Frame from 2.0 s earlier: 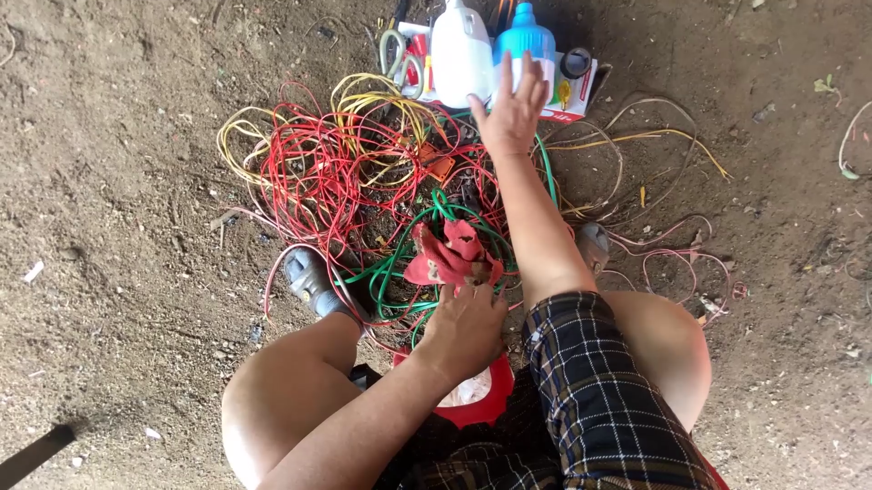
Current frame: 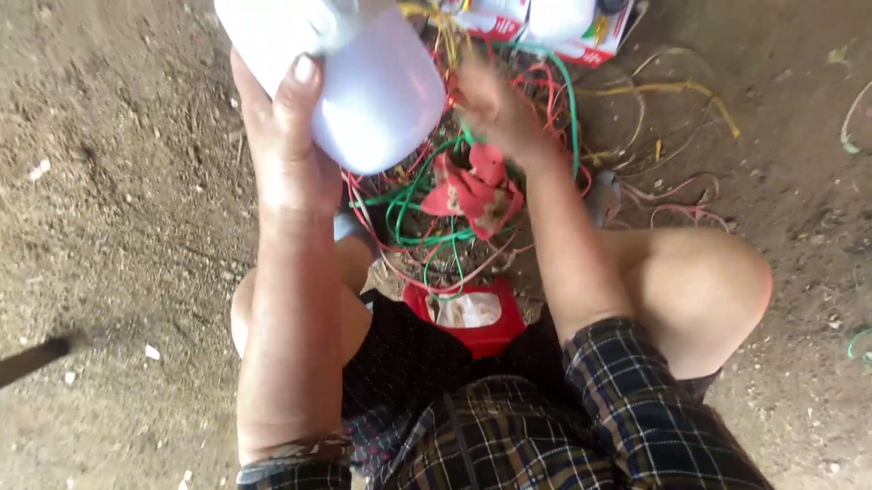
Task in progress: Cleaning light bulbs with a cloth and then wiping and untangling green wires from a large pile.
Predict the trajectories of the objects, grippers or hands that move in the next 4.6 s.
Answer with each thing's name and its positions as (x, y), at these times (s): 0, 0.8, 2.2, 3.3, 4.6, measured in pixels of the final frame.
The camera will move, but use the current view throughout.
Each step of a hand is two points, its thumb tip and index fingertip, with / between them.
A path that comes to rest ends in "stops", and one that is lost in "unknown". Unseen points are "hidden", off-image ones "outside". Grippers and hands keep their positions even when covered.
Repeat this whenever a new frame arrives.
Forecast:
large white light bulb: (341, 68) (459, 3) (536, 71) (510, 106) (528, 129)
red patterned cloth: (473, 191) (634, 194) (732, 133) (701, 167) (739, 125)
left hand: (306, 71)/(273, 7) (518, 142)/outside (632, 176)/(585, 26) (594, 204)/(548, 75) (558, 202)/(544, 89)
right hand: (449, 110)/(468, 62) (641, 141)/(672, 93) (689, 103)/(699, 40) (605, 165)/(641, 116) (681, 82)/(654, 55)

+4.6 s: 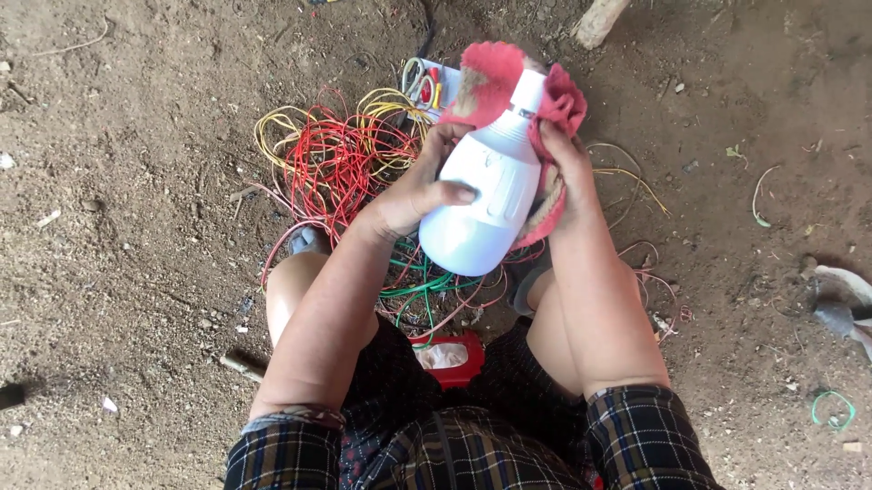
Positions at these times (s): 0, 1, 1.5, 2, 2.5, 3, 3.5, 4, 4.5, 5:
large white light bulb: (484, 191) (473, 138) (490, 143) (498, 133) (486, 136) (486, 139) (484, 149) (479, 145) (491, 146) (481, 204)
red patterned cloth: (538, 116) (528, 132) (548, 167) (554, 143) (541, 132) (543, 133) (534, 144) (534, 153) (561, 148) (555, 171)
left hand: (470, 193)/(465, 130) (486, 152)/(451, 100) (467, 156)/(458, 103) (477, 141)/(462, 103) (478, 142)/(458, 117) (491, 151)/(461, 121) (501, 194)/(469, 125) (461, 126)/(451, 123) (483, 172)/(484, 113) (459, 203)/(492, 162)
right hand: (524, 106)/(520, 101) (537, 141)/(525, 103) (545, 97)/(505, 107) (555, 124)/(555, 98) (531, 137)/(545, 103) (528, 144)/(549, 118) (505, 179)/(551, 103) (516, 153)/(521, 105) (546, 127)/(540, 119) (529, 191)/(531, 148)

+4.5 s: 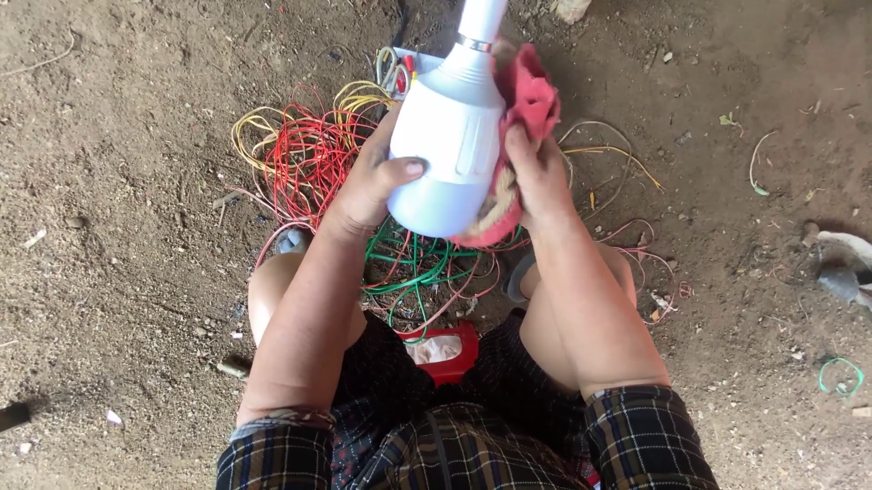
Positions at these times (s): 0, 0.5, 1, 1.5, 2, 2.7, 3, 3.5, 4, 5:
large white light bulb: (446, 140) (442, 201) (449, 157) (453, 164) (421, 121) (456, 124) (442, 126) (464, 167) (468, 217) (421, 118)
red patterned cloth: (522, 136) (519, 161) (504, 125) (517, 127) (468, 146) (515, 131) (507, 114) (514, 148) (516, 156) (466, 140)
left hand: (435, 169)/(439, 105) (415, 202)/(454, 156) (461, 204)/(434, 116) (458, 194)/(433, 113) (443, 151)/(393, 101) (420, 133)/(417, 109) (460, 171)/(414, 102) (460, 223)/(444, 118) (434, 247)/(484, 171) (448, 161)/(394, 98)
right hand: (502, 116)/(499, 107) (491, 184)/(493, 137) (479, 111)/(489, 105) (494, 106)/(504, 101) (443, 161)/(453, 103) (497, 129)/(503, 94) (486, 125)/(509, 84) (514, 143)/(497, 119) (529, 163)/(534, 153) (463, 138)/(480, 88)

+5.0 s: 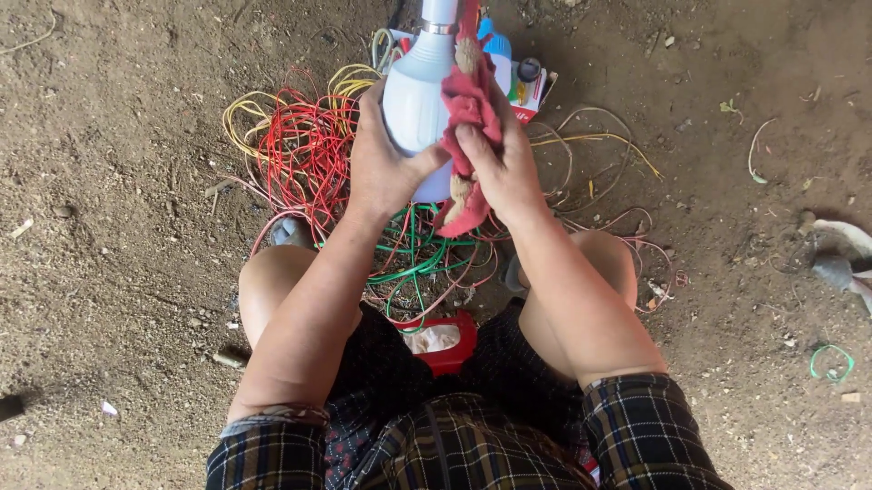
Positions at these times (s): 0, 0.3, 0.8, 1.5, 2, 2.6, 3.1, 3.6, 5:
large white light bulb: (420, 102) (446, 142) (445, 118) (414, 108) (353, 82) (439, 35) (445, 36) (448, 34) (445, 28)
red patterned cloth: (467, 125) (511, 171) (516, 131) (482, 136) (437, 288) (484, 249) (508, 219) (520, 221) hidden
left hand: (448, 148)/(392, 80) (415, 168)/(434, 91) (397, 119)/(405, 92) (419, 122)/(377, 63) (382, 94)/(325, 89) (460, 60)/(412, 24) (468, 59)/(423, 25) (468, 61)/(433, 28) unknown
right hand: (464, 123)/(482, 70) (509, 132)/(473, 108) (505, 101)/(507, 76) (455, 125)/(462, 101) (449, 293)/(444, 270) (465, 269)/(470, 249) (500, 231)/(497, 225) (505, 232)/(495, 217) (523, 18)/(517, 20)

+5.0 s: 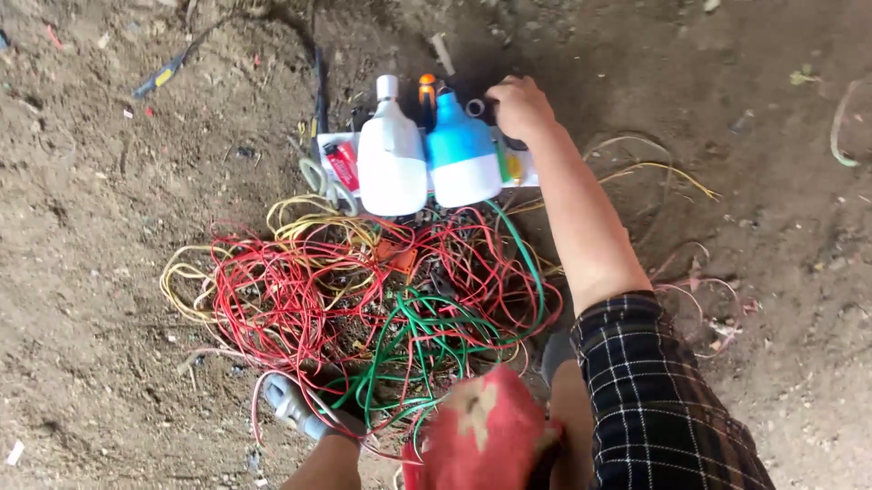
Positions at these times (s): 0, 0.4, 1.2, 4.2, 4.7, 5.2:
red patterned cloth: hidden (416, 384) (472, 438) outside outside outside
green wire: (429, 340) (429, 340) (429, 340) (429, 340) (410, 377) (397, 436)
small white bulb socket: (476, 108) (468, 104) (545, 67) (525, 147) stops
right hand: (497, 98)/(488, 95) (466, 99)/(476, 98) (550, 77)/(558, 65) (486, 320)/(475, 300) (406, 451)/(408, 438) outside

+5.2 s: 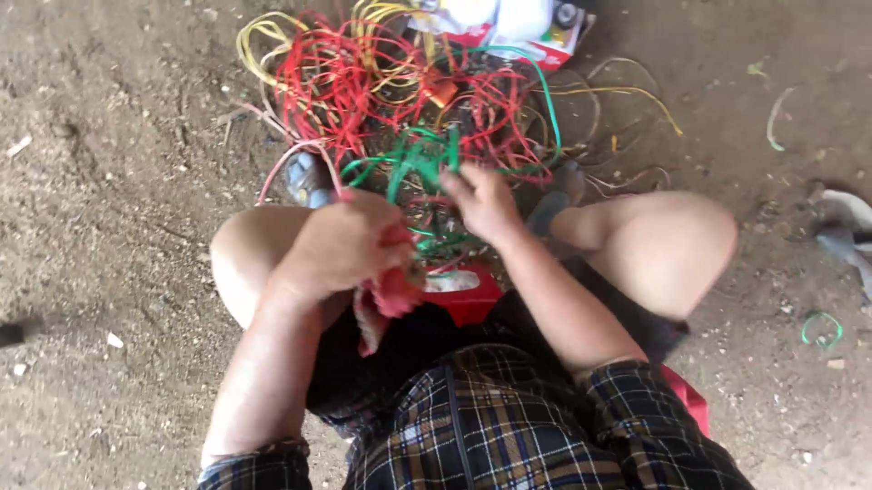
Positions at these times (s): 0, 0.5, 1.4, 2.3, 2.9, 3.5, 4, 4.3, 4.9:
red patterned cloth: (390, 289) (401, 266) (353, 256) (427, 264) (376, 128) (331, 100) (510, 149) (508, 148) (423, 112)
green wire: (420, 170) (423, 182) (395, 180) (490, 187) (479, 185) (472, 188) (481, 212) (519, 176) (504, 150)
left hand: (409, 251)/(391, 236) (418, 216)/(403, 213) (397, 192)/(369, 211) (488, 233)/(456, 228) (358, 132)/(354, 108) (309, 100)/(286, 67) (474, 84)/(491, 95) (523, 112)/(526, 122) (438, 96)/(427, 99)
right hand: (445, 179)/(447, 185) (411, 274)/(411, 256) (550, 169)/(539, 178) (612, 150)/(608, 132) (672, 178)/(654, 142) (618, 141)/(599, 117) (558, 116)/(554, 103) (566, 107)/(565, 99) (856, 18)/(863, 38)

